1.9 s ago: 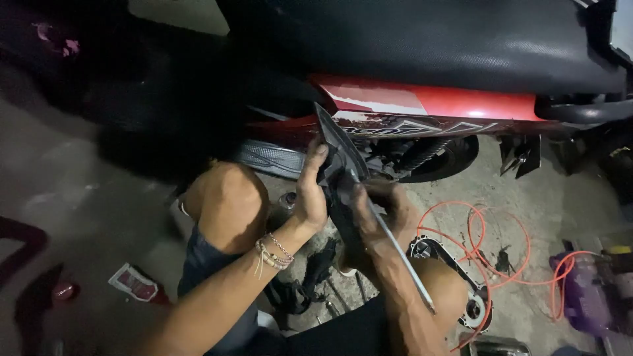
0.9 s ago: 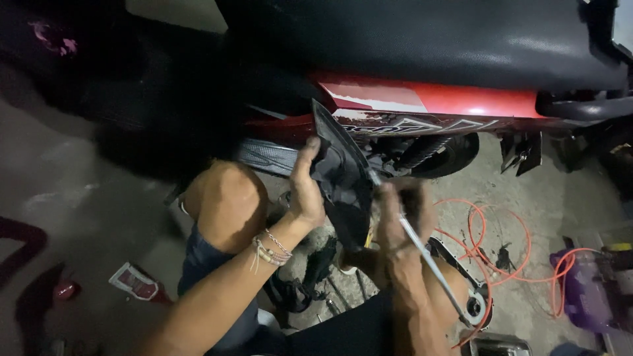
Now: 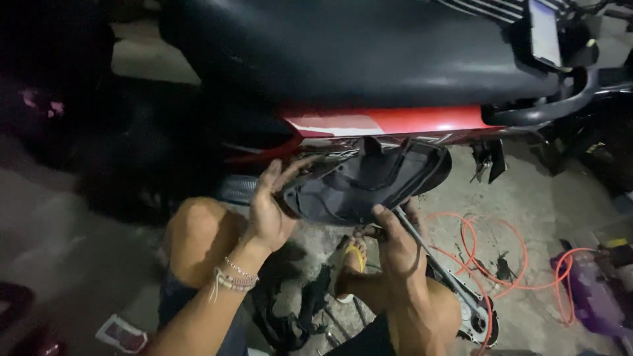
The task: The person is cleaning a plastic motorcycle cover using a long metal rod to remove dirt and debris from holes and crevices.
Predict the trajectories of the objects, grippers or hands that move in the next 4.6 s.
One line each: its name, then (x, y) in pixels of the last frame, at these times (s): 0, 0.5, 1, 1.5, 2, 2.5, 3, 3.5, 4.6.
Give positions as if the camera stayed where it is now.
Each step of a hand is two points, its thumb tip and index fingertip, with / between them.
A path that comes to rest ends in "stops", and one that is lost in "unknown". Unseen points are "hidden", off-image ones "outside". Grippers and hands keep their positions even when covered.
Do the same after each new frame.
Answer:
black plastic motorcycle cover: (364, 182) (355, 183) (353, 182) (355, 183) (355, 181) (343, 181) (345, 195) (342, 201) (322, 183)
long metal rod: (437, 265) (412, 260) (414, 256) (414, 259) (415, 256) (443, 261) (424, 249) (426, 246) (398, 271)
left hand: (279, 159)/(313, 151) (309, 176)/(294, 150) (301, 181)/(293, 151) (305, 185)/(295, 152) (307, 188)/(299, 153) (294, 178)/(292, 149) (298, 182)/(296, 151) (301, 180)/(295, 153) (318, 190)/(311, 178)
right hand: (373, 203)/(383, 193) (351, 211)/(364, 195) (355, 207)/(365, 198) (348, 198)/(364, 194) (362, 197)/(374, 191) (417, 202)/(421, 199) (403, 204)/(427, 196) (400, 199)/(411, 191) (359, 224)/(365, 221)

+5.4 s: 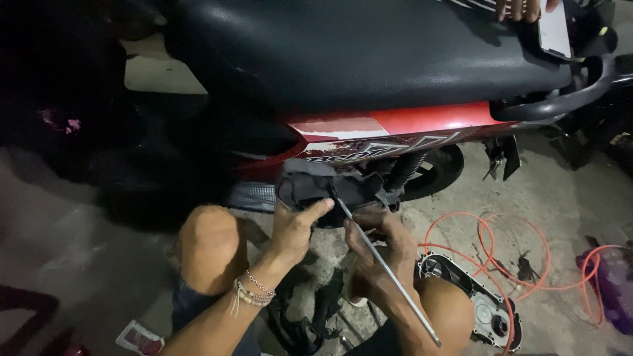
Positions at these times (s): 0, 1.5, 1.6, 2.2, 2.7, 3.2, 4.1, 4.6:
black plastic motorcycle cover: (331, 193) (333, 193) (330, 193) (350, 213) (345, 193) (341, 194) stops
long metal rod: (388, 270) (399, 262) (404, 262) (409, 249) (425, 252) (415, 255) (387, 263) (384, 262)
left hand: (331, 201)/(323, 186) (340, 208)/(320, 178) (340, 206)/(324, 184) (338, 194)/(321, 182) (340, 209)/(323, 176) (335, 204)/(314, 163) stops
right hand: (347, 226)/(352, 224) (357, 216)/(358, 212) (361, 218)/(363, 213) (371, 216)/(374, 206) (404, 200)/(399, 190) (365, 218)/(376, 210) (350, 226)/(354, 219) (346, 224)/(349, 219)

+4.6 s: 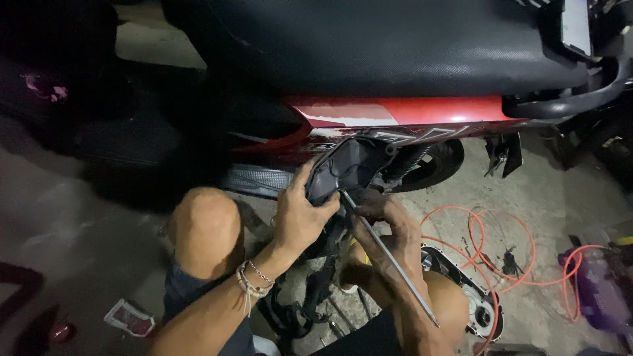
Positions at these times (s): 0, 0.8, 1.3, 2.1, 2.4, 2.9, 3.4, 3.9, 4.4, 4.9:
black plastic motorcycle cover: (345, 183) (346, 183) (349, 197) (348, 208) (347, 209) (347, 221) (352, 231) (354, 236) (352, 230) (352, 230)
long metal rod: (390, 257) (389, 257) (398, 250) (392, 239) (391, 238) (411, 237) (439, 231) (444, 217) (437, 202) (427, 191)
left hand: (338, 192)/(320, 154) (339, 194)/(320, 156) (347, 208)/(334, 171) (344, 214)/(330, 177) (341, 219)/(328, 182) (341, 231)/(336, 193) (345, 237)/(339, 198) (347, 245)/(341, 205) (349, 233)/(340, 194) (347, 236)/(337, 197)
right hand: (353, 216)/(356, 211) (354, 218)/(358, 209) (358, 213)/(369, 204) (368, 196)/(377, 193) (371, 199)/(375, 194) (378, 207)/(383, 202) (393, 204)/(396, 206) (392, 200)/(401, 210) (385, 198)/(392, 193) (392, 192)/(389, 196)

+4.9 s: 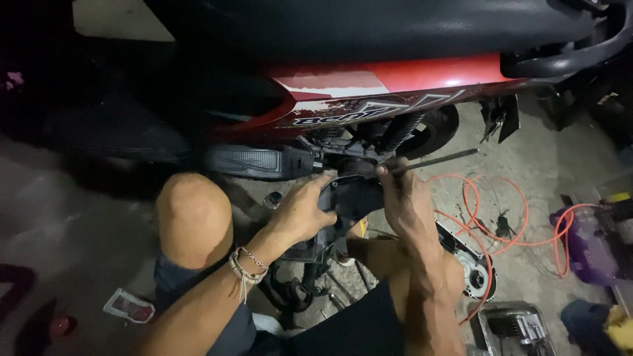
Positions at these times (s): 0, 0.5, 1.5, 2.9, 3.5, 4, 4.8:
black plastic motorcycle cover: (343, 209) (342, 210) (341, 209) (343, 203) (344, 218) (367, 223) (369, 160)
long metal rod: (420, 164) (423, 164) (413, 168) (356, 160) (360, 157) (392, 140) (456, 169)
left hand: (338, 216)/(326, 176) (342, 217)/(328, 175) (338, 217)/(324, 175) (348, 179)/(326, 168) (342, 166)/(329, 175) (345, 170)/(344, 171) (339, 172)/(324, 141)
right hand: (383, 167)/(380, 171) (383, 165)/(380, 171) (373, 168)/(372, 173) (354, 172)/(376, 162) (362, 168)/(371, 167) (385, 159)/(390, 147) (457, 150)/(444, 146)

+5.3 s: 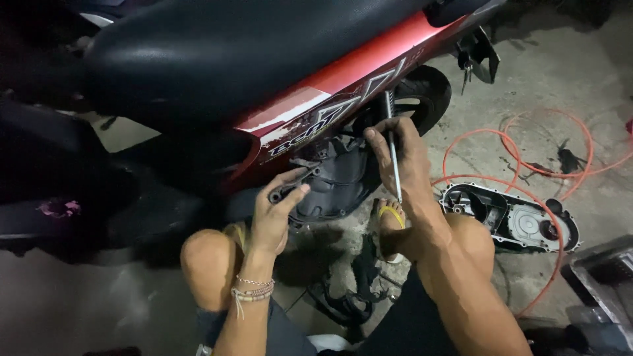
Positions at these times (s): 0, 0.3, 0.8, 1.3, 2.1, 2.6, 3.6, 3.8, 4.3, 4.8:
black plastic motorcycle cover: (328, 180) (319, 180) (310, 169) (301, 160) (306, 162) (307, 164) stops
long metal rod: (394, 146) (390, 151) (402, 160) (384, 164) (368, 183) (377, 170) (374, 170) stops
left hand: (312, 185)/(305, 168) (300, 179)/(291, 168) (283, 175)/(270, 162) (270, 174)/(256, 161) (276, 176)/(262, 166) (277, 174)/(264, 166) (280, 176)/(269, 166) stops
right hand: (371, 129)/(377, 129) (377, 127)/(378, 112) (362, 155)/(359, 148) (338, 165)/(336, 155) (329, 171)/(323, 162) (333, 167)/(329, 161) (333, 164)/(330, 159) (336, 161)/(330, 158) (335, 166)/(333, 162) (332, 165)/(328, 161)

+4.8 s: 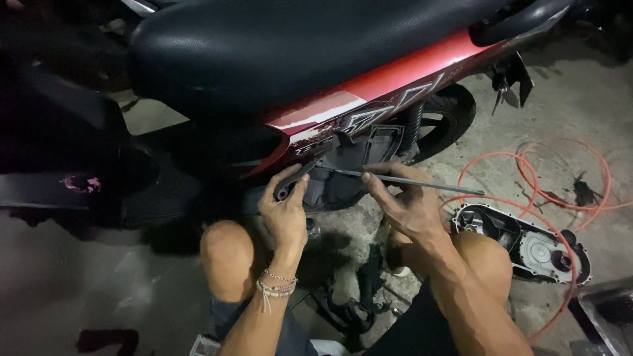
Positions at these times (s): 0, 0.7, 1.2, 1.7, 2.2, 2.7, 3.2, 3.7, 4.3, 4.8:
black plastic motorcycle cover: (341, 169) (342, 170) (339, 170) (341, 169) (340, 169) (340, 169) (340, 171) (339, 171) (347, 171) (353, 183)
long metal rod: (405, 181) (405, 181) (450, 170) (434, 175) (415, 182) (408, 183) (411, 182) (443, 175) (560, 201) (486, 203)
right hand: (368, 170)/(363, 166) (370, 171)/(366, 169) (393, 161)/(391, 154) (377, 171)/(380, 161) (371, 175)/(370, 169) (360, 175)/(363, 168) (368, 173)/(366, 167) (385, 163)/(390, 155) (528, 151)/(521, 133) (450, 150)/(437, 142)

